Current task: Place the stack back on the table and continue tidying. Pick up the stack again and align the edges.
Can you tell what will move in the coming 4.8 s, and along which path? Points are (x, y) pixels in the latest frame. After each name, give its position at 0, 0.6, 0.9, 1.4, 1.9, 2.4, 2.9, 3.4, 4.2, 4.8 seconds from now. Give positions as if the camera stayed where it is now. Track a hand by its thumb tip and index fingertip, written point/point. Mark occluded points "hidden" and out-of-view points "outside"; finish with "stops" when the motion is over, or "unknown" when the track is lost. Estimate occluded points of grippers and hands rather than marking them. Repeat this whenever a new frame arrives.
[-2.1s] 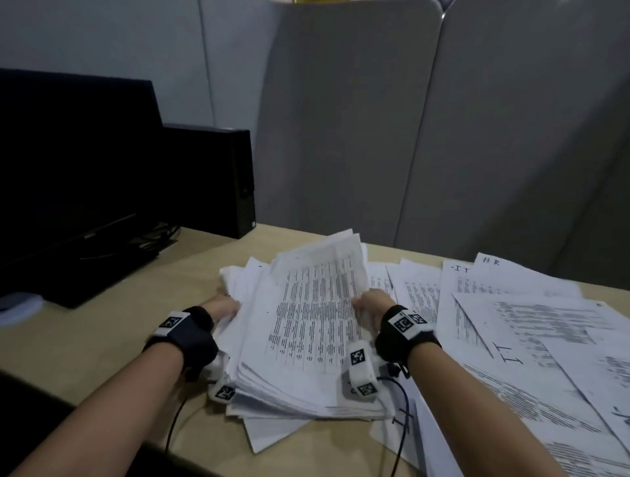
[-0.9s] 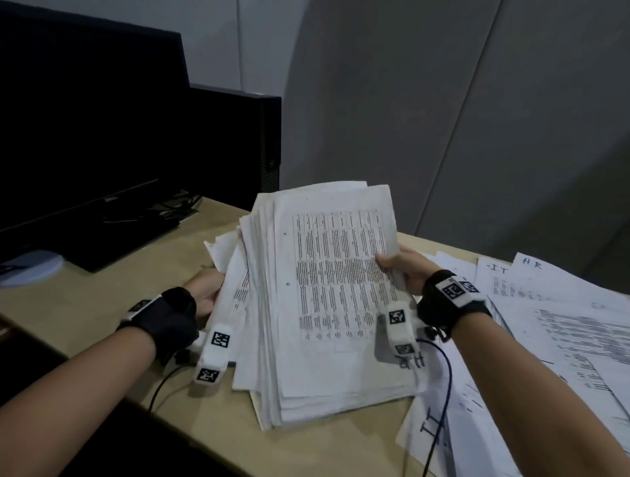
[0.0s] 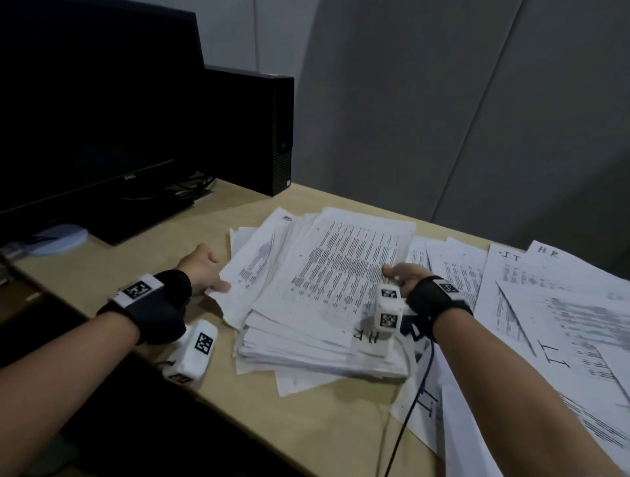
thick stack of printed papers marked H.R: (320, 293) (322, 299) (318, 287) (338, 223) (361, 164) (357, 187) (341, 191) (333, 192) stops
left hand: (228, 288)/(217, 265) (232, 304)/(228, 301) (228, 307)/(229, 305) (249, 217)/(270, 222) (300, 171)/(290, 145) (322, 152)/(300, 128) (302, 142)/(234, 88) (247, 62)/(239, 68) (306, 154)/(275, 115) (305, 217)/(292, 198)
right hand: (385, 274)/(388, 270) (371, 272)/(375, 277) (358, 265)/(372, 278) (396, 228)/(404, 242) (402, 193)/(450, 167) (400, 173)/(405, 163) (397, 146)/(437, 119) (398, 123)/(503, 61) (403, 124)/(445, 87) (366, 210)/(380, 192)

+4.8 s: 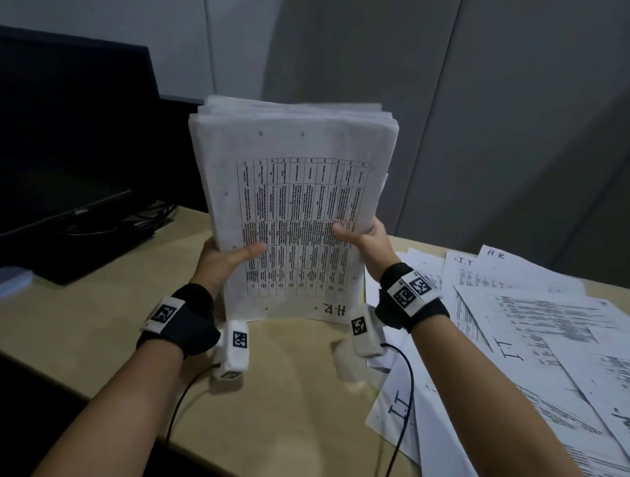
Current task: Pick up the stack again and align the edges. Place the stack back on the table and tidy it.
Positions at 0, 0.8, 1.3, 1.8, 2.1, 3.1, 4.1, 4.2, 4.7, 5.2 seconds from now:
thick stack of printed papers marked H.R: (295, 211) (297, 209) (298, 207) (296, 215) (279, 200) (397, 220) outside outside outside (515, 423)

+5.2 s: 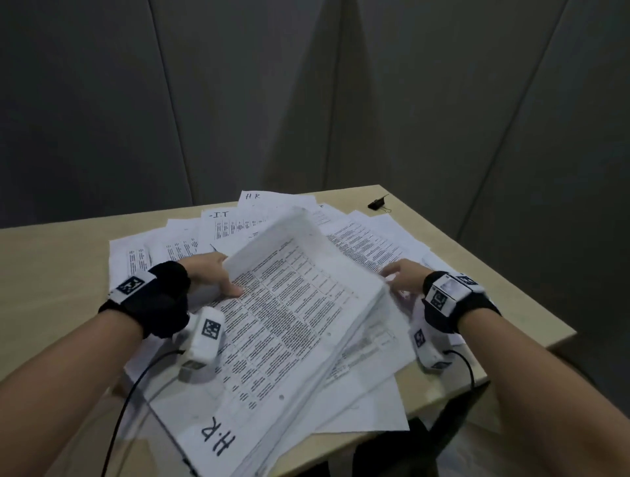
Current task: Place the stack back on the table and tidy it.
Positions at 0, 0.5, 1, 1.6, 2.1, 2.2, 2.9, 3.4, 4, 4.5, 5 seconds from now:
thick stack of printed papers marked H.R: (271, 329) (255, 250) (324, 255) (331, 282) (285, 267) (282, 267) (279, 267) (264, 279) (272, 272) (267, 273) (260, 258)
loose printed sheets marked I.T: hidden (410, 305) (413, 308) (412, 305) (392, 288) (388, 289) (370, 274) (374, 273) (361, 275) stops
left hand: (241, 295)/(235, 282) (202, 244)/(211, 240) (287, 248)/(291, 246) (308, 259)/(311, 244) (258, 253)/(245, 246) (256, 251)/(238, 243) (248, 247)/(242, 248) (226, 269)/(222, 264) (254, 248)/(226, 238) (246, 249)/(233, 241) (234, 229)/(237, 231)
right hand: (388, 286)/(377, 281) (389, 297)/(390, 301) (406, 261)/(405, 276) (419, 284)/(416, 280) (434, 285)/(442, 278) (431, 290)/(438, 290) (399, 287)/(404, 286) (401, 282)/(401, 275) (374, 279)/(378, 274) (375, 281)/(377, 277) (403, 277)/(401, 276)

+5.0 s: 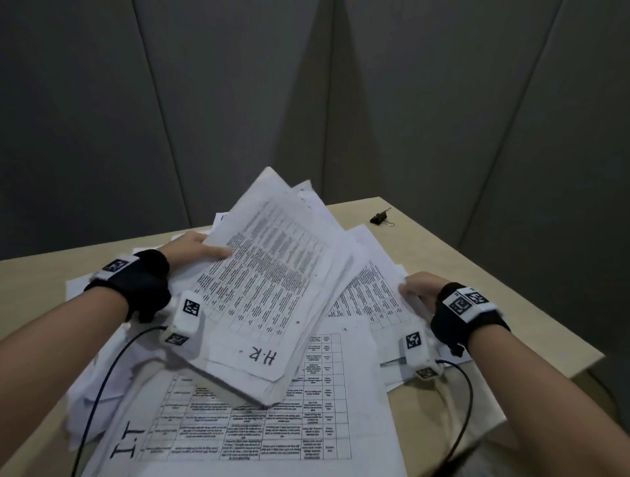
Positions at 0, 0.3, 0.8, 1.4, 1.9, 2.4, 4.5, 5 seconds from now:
thick stack of printed papers marked H.R: (261, 285) (250, 292) (247, 317) (260, 315) (257, 295) (246, 278) hidden (220, 291)
loose printed sheets marked I.T: (369, 295) (350, 284) (332, 282) (331, 277) (324, 249) hidden hidden hidden
left hand: (232, 257)/(235, 257) (212, 289)/(209, 295) (196, 316)/(197, 310) (219, 292)/(222, 286) (214, 301)/(223, 293) (208, 296)/(214, 288) unknown
right hand: (414, 299)/(412, 299) (388, 298)/(385, 294) (366, 311)/(362, 308) (333, 306)/(329, 298) (323, 293)/(319, 305) (357, 359)/(353, 339) (255, 255)/(257, 224) (326, 267)/(339, 272)

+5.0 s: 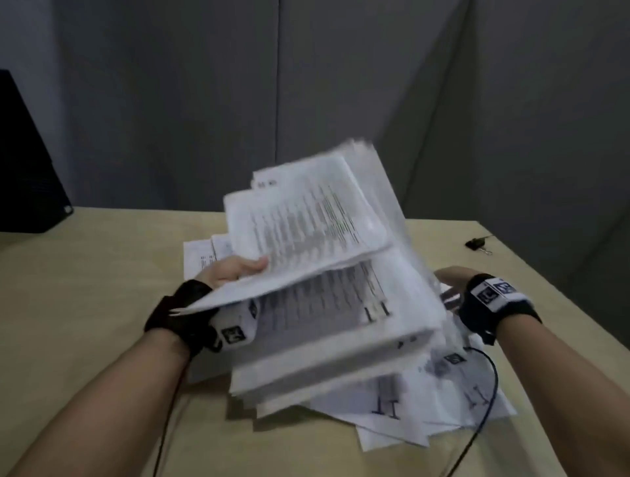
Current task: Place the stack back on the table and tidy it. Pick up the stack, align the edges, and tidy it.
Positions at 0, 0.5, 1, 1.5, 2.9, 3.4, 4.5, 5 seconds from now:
thick stack of printed papers marked H.R: (320, 275) (337, 328) (366, 339) (344, 296) (307, 326) (325, 341) (292, 235) (290, 230)
left hand: (266, 262)/(279, 268) (308, 316)/(301, 291) (320, 322)/(320, 319) (297, 279)/(304, 274) (271, 308)/(277, 296) (295, 323)/(295, 286) (229, 229)/(205, 193) (237, 214)/(224, 183)
right hand: (421, 279)/(430, 287) (429, 305)/(438, 308) (430, 321)/(439, 304) (414, 291)/(411, 292) (404, 299)/(396, 301) (394, 332)/(388, 306) (369, 250)/(365, 232) (355, 258)/(354, 236)

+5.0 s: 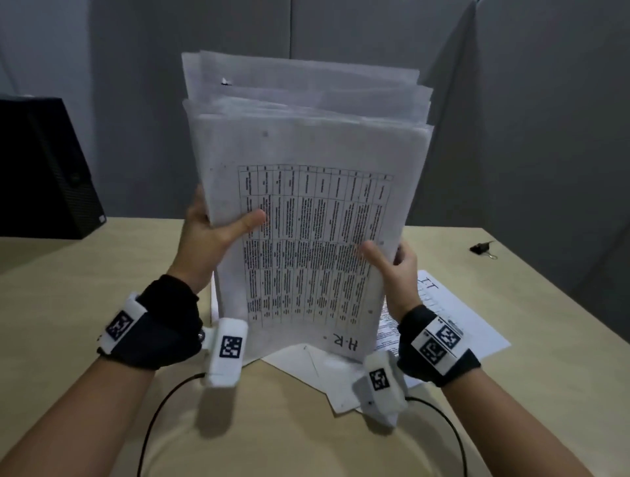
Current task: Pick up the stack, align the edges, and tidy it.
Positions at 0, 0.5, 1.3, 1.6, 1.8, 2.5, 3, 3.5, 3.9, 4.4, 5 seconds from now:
thick stack of printed papers marked H.R: (305, 226) (273, 220) (259, 307) (255, 313) (222, 298) (283, 310) (294, 310) (289, 302) (248, 294) (256, 313) (272, 259)
printed sheet marked IT: (448, 320) (448, 320) (374, 322) (361, 308) (350, 316) hidden hidden hidden hidden hidden hidden
printed sheet marked H.R: (376, 234) (376, 234) (376, 234) (376, 234) (376, 234) (319, 227) (318, 223) (322, 217) (305, 205) (278, 228) hidden
left hand: (262, 211)/(249, 187) (242, 226)/(235, 215) (226, 305)/(225, 299) (211, 310)/(211, 308) (187, 310)/(205, 301) (254, 294)/(251, 291) (269, 299)/(257, 288) (255, 295)/(250, 282) (209, 282)/(217, 271) (219, 297)/(200, 288) (235, 254)/(229, 235)
right hand: (361, 247)/(362, 234) (359, 238)/(350, 249) (407, 309)/(429, 306) (356, 326)/(385, 304) (362, 319)/(382, 281) (337, 276)/(352, 281) (344, 263)/(352, 265) (357, 271)/(357, 269) (352, 265)/(342, 263) (294, 273)/(306, 284) (317, 260)/(310, 242)

